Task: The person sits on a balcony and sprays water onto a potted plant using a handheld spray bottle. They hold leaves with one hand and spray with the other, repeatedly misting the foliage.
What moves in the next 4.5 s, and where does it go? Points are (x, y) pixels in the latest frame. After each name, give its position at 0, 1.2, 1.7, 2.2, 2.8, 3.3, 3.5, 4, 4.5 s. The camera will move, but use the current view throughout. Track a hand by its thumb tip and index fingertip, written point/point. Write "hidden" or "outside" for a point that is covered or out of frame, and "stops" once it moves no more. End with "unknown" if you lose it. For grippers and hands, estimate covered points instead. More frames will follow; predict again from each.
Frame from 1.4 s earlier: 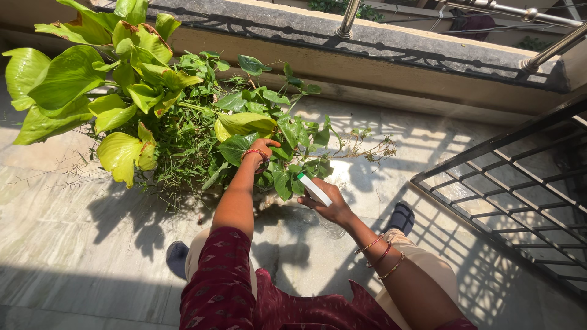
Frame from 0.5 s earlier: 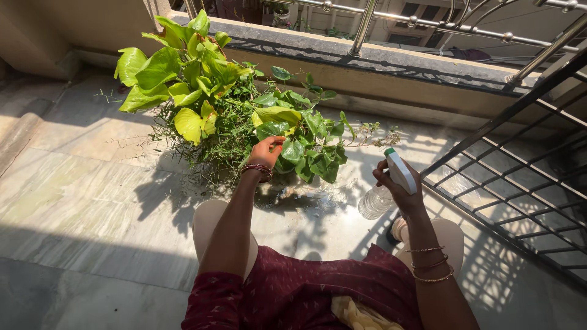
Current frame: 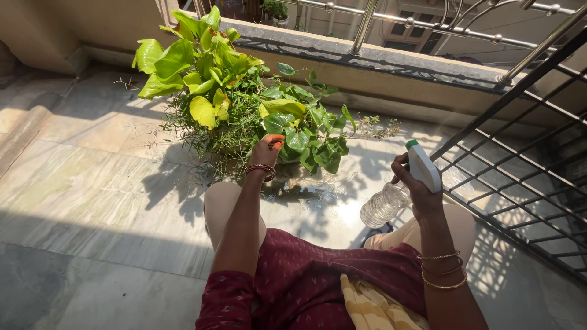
clear spray bottle with white trigger head and green nozzle: (404, 186) (329, 199) (330, 199) (324, 198) (323, 202) (325, 203) (324, 204) (325, 202) (324, 195)
left hand: (279, 143)/(282, 136) (297, 166)/(294, 161) (291, 172)/(289, 159) (288, 169)/(287, 156) (287, 168)/(289, 154) (288, 169)/(291, 155) (290, 163)/(291, 154) (291, 165)/(292, 156) (281, 164)/(285, 157)
right hand: (393, 167)/(398, 161) (311, 186)/(317, 186) (309, 189)/(316, 187) (302, 191)/(310, 187) (302, 191)/(310, 186) (304, 192)/(311, 188) (305, 192)/(312, 190) (306, 189)/(312, 188) (305, 184)/(313, 183)

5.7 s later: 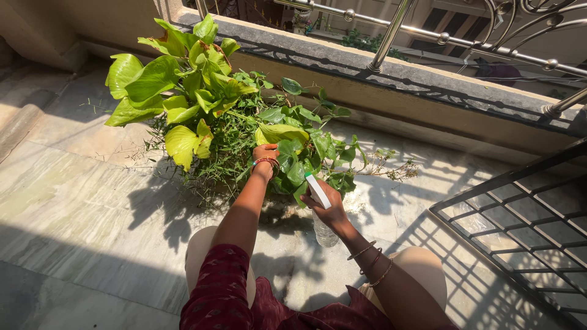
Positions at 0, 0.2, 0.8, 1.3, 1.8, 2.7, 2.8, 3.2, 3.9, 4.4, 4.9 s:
left hand: (276, 153)/(276, 147) (277, 157)/(273, 149) (279, 151)/(278, 150) (283, 151)/(282, 147) (283, 151)/(284, 148) (284, 151)/(285, 148) (283, 151)/(285, 148) (283, 151)/(285, 148) (284, 151)/(286, 147) (281, 162)/(283, 159) (298, 179)/(289, 180)

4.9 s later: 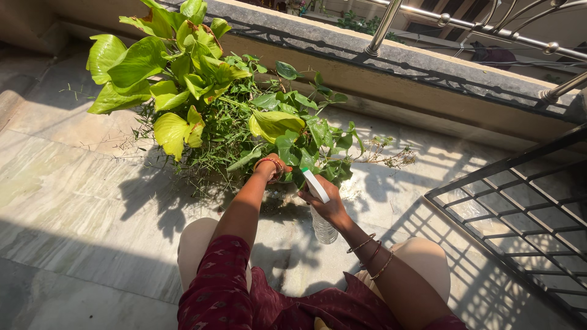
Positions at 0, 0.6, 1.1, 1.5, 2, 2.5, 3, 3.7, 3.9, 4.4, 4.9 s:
clear spray bottle with white trigger head and green nozzle: (320, 206) (322, 210) (324, 212) (323, 213) (321, 213) (322, 213) (325, 209) (338, 211) (340, 213) (344, 216) (341, 219)
left hand: (292, 170)/(283, 170) (287, 158)/(282, 151) (282, 158)/(281, 143) (282, 157)/(278, 140) (287, 160)/(278, 137) (285, 155)/(276, 133) (281, 150)/(273, 131) (277, 153)/(262, 137) (282, 157)/(264, 145) (298, 176)/(297, 172) (293, 171)/(296, 162)
right hand: (299, 194)/(306, 191) (300, 198)/(307, 195) (300, 200)/(308, 196) (298, 201)/(307, 198) (296, 203)/(305, 198) (298, 203)/(308, 198) (302, 199)/(310, 195) (315, 199)/(323, 195) (319, 202)/(326, 198) (320, 205)/(328, 201) (316, 209)/(324, 205)

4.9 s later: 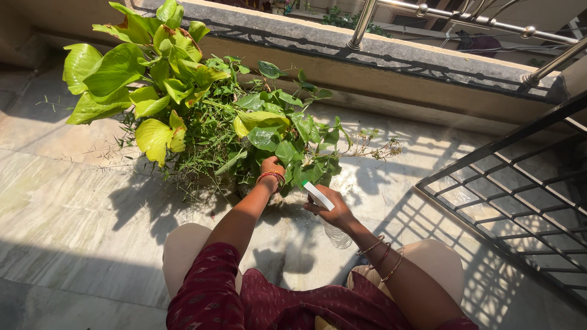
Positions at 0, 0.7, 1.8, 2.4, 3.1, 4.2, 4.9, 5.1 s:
clear spray bottle with white trigger head and green nozzle: (328, 214) (328, 214) (340, 198) (343, 200) (341, 206) (336, 213) stops
left hand: (281, 169)/(284, 161) (279, 166)/(282, 154) (299, 180)/(303, 181) (293, 178)/(299, 178) (298, 166)/(294, 155) (292, 168)/(289, 149) (293, 165)/(294, 147) (293, 163)/(294, 148)
right hand: (303, 206)/(312, 202) (303, 205)/(312, 202) (319, 186)/(326, 183) (322, 190)/(329, 187) (318, 195)/(326, 193) (312, 202)/(322, 199) (308, 211)/(319, 207) (311, 211)/(322, 206)

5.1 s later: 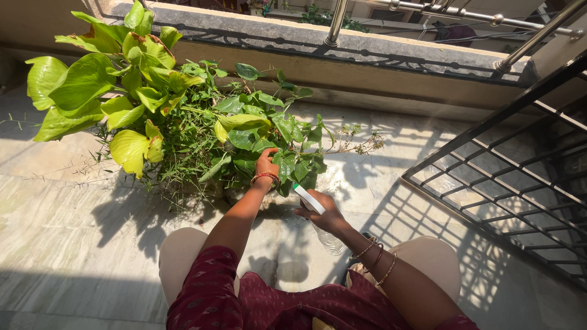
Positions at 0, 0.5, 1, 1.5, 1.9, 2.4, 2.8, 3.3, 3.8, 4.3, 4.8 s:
clear spray bottle with white trigger head and green nozzle: (320, 217) (342, 203) (335, 209) (327, 211) (328, 210) (329, 203) (330, 207) (328, 211) (348, 196) (345, 198) (338, 201)
left hand: (275, 165)/(276, 150) (295, 167)/(300, 160) (289, 160)/(291, 152) (278, 162)/(284, 148) (277, 161)/(284, 147) (278, 162)/(284, 146) (277, 162)/(285, 147) (279, 161)/(285, 146) (297, 173)/(299, 171) (297, 185)/(299, 177) (294, 166)/(290, 159)
right hand: (295, 213)/(306, 207) (319, 192)/(329, 189) (312, 197)/(319, 192) (302, 202)/(312, 199) (303, 199)/(313, 197) (308, 193)/(316, 190) (308, 196)/(316, 193) (303, 202)/(312, 200) (328, 182)/(336, 181) (324, 185)/(331, 183) (316, 191)/(325, 189)

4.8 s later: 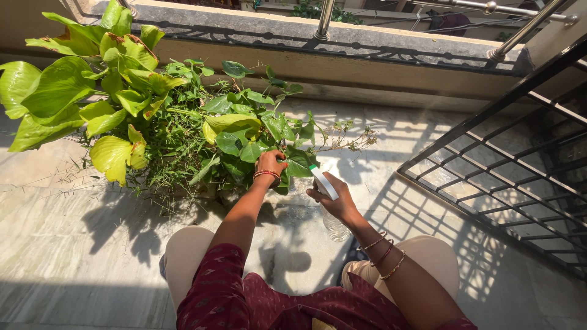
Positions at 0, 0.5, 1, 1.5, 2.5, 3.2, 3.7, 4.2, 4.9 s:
clear spray bottle with white trigger head and green nozzle: (330, 202) (322, 212) (326, 208) (326, 213) (326, 214) (346, 191) (342, 190) (327, 206) (323, 210)
left hand: (286, 166)/(282, 158) (282, 158)/(276, 144) (281, 159)/(278, 146) (279, 156)/(277, 146) (278, 154)/(275, 143) (288, 176)/(286, 176) (302, 179)/(302, 164) (287, 149)/(283, 152) (275, 161)/(283, 150)
right hand: (307, 191)/(317, 189) (296, 204)/(308, 203) (301, 196)/(311, 195) (299, 203)/(309, 200) (301, 204)/(312, 202) (326, 177)/(334, 175) (321, 179)/(330, 179) (304, 198)/(313, 194) (299, 205)/(312, 201)

